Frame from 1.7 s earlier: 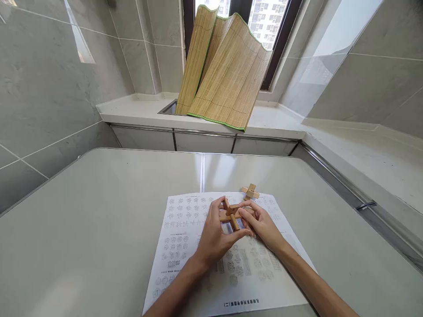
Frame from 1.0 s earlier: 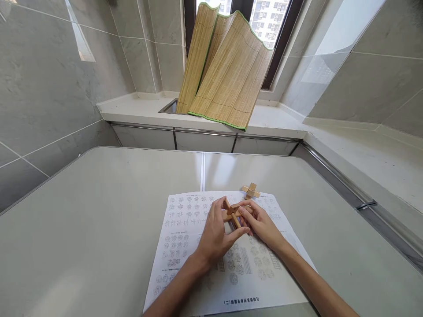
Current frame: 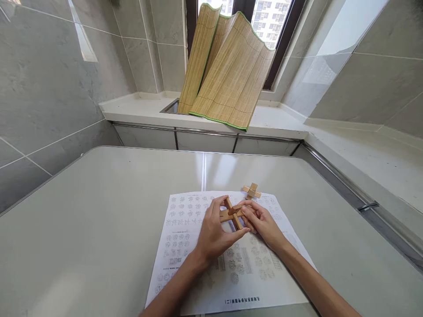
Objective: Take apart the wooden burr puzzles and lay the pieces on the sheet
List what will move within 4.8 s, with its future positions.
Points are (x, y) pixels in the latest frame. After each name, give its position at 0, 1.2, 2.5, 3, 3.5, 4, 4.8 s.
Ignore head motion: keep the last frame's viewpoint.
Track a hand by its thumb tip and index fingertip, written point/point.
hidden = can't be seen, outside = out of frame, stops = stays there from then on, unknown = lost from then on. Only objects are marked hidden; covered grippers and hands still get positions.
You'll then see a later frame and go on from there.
flat wooden piece with side notch: (236, 209) (238, 214) (237, 210) (245, 200) (238, 204) (240, 213) hidden
left hand: (246, 231)/(231, 199) (251, 240)/(234, 201) (253, 236)/(231, 199) (253, 233)/(231, 200) (218, 197)/(227, 199) (214, 195)/(234, 203) (221, 198)/(231, 202)
right hand: (242, 206)/(237, 209) (242, 212)/(240, 214) (242, 208)/(238, 212) (254, 199)/(249, 202) (244, 205)/(242, 205) (238, 214)/(234, 212) (241, 216)/(240, 201)

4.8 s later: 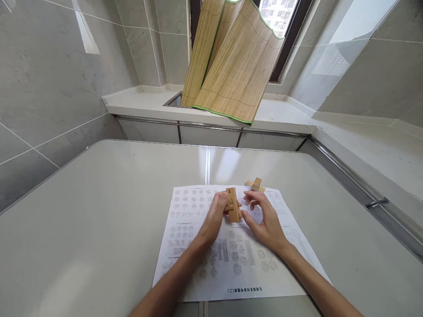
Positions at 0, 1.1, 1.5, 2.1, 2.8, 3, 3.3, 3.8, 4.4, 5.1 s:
flat wooden piece with side notch: (228, 204) (230, 204) (233, 204) (237, 205) (235, 208) (234, 208) (229, 202) (231, 202) stops
flat wooden piece with closed slot: (233, 205) (241, 203) (242, 200) (245, 200) (245, 197) (244, 197) (242, 210) (245, 210) (246, 208) (249, 210)
left hand: (224, 191)/(233, 195) (239, 202)/(233, 199) (241, 204)/(235, 198) (241, 208)/(248, 194) (241, 209)/(246, 192) (240, 208)/(244, 190) (230, 195)/(243, 195) (229, 193)/(247, 196) (229, 193)/(248, 196) (231, 194)/(250, 198)
right hand: (244, 209)/(243, 194) (238, 214)/(235, 202) (240, 212)/(237, 201) (244, 207)/(244, 196) (245, 206)/(247, 196) (244, 206)/(250, 190) (249, 199)/(243, 195) (247, 207)/(240, 200) (247, 207)/(243, 199) (247, 207)/(246, 199)

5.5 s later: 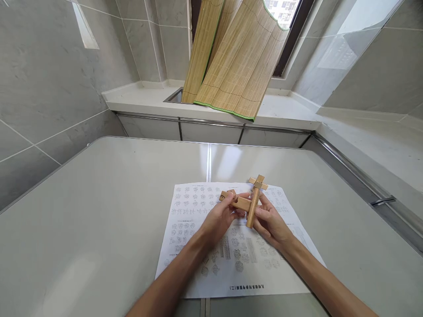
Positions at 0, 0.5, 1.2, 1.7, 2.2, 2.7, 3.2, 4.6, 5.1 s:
flat wooden piece with side notch: (236, 201) (227, 196) (241, 218) (245, 219) (241, 217) (228, 207) (228, 205) hidden hidden
flat wooden piece with closed slot: (253, 209) (257, 206) (253, 201) (249, 204) (246, 203) (246, 204) (245, 203) (238, 208) (213, 192)
left hand: (233, 191)/(252, 196) (223, 187)/(239, 192) (229, 199)/(223, 186) (247, 221)/(244, 206) (233, 210)/(233, 203) (223, 200)/(225, 194) (224, 199)/(228, 192) (241, 220)/(247, 201) (214, 202)/(218, 185)
right hand: (251, 205)/(250, 198) (251, 203)/(253, 198) (252, 200)/(257, 189) (251, 201)/(247, 188) (250, 201)/(245, 191) (250, 201)/(245, 191) (241, 207)/(237, 197) (246, 200)/(244, 203) (245, 200)/(244, 204)

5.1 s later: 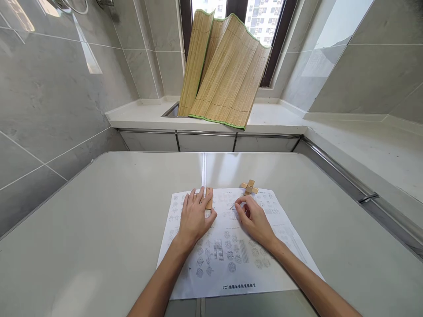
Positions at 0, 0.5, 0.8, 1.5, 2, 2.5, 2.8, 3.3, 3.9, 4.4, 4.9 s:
flat wooden piece with closed slot: (209, 199) (189, 205) (189, 206) (190, 204) stops
pale notched wooden bar: (249, 187) (249, 187) (249, 187) (243, 189) (219, 213) (218, 222) (218, 220) (219, 208) (222, 215) (220, 218) (220, 219)
pale notched wooden block: hidden hidden hidden (242, 190) (216, 213) (216, 223) (216, 222) (218, 214) (219, 218) stops
pale wooden bar with narrow waist: hidden hidden hidden (244, 189) (221, 212) (222, 221) (221, 220) (223, 212) (225, 215) stops
left hand: (210, 209)/(213, 192) (191, 214)/(193, 199) (190, 215)/(194, 199) (192, 214)/(196, 197) (219, 226)/(219, 206) (221, 240)/(225, 217) (223, 237)/(227, 213) (226, 232)/(221, 198) (225, 235)/(224, 206) (228, 238)/(223, 212) (227, 236)/(224, 212)
right hand: (237, 205)/(237, 209) (242, 199)/(241, 203) (252, 192)/(253, 191) (248, 192)/(247, 192) (226, 216)/(224, 218) (222, 232)/(217, 235) (222, 231)/(218, 232) (219, 219)/(223, 221) (227, 212)/(230, 226) (227, 226)/(224, 235) (229, 222)/(228, 234)

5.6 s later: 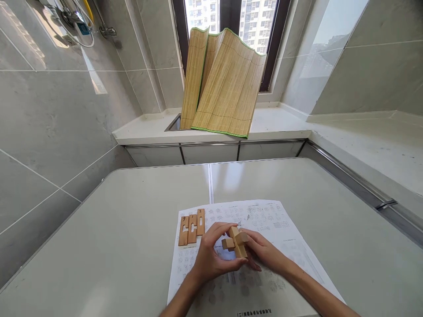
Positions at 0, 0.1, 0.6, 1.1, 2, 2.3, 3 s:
pale notched wooden bar: (238, 243) (238, 243) (229, 232) (213, 220) (220, 233) hidden hidden
pale notched wooden block: (230, 244) (230, 244) (235, 236) (230, 231) (230, 231) (225, 232) hidden
pale wooden bar with narrow waist: (243, 239) (242, 239) (242, 231) (245, 216) (238, 231) hidden hidden
left hand: (247, 262)/(238, 228) (248, 263)/(239, 228) (235, 246)/(226, 218) (219, 227)/(211, 211) (228, 249)/(230, 221) (229, 244)/(233, 226) (224, 237)/(234, 229)
right hand: (239, 232)/(238, 247) (239, 231)/(237, 249) (243, 225)/(248, 244) (253, 211)/(257, 231) (239, 241)/(241, 237) (241, 245)/(233, 239) (243, 233)/(239, 234)

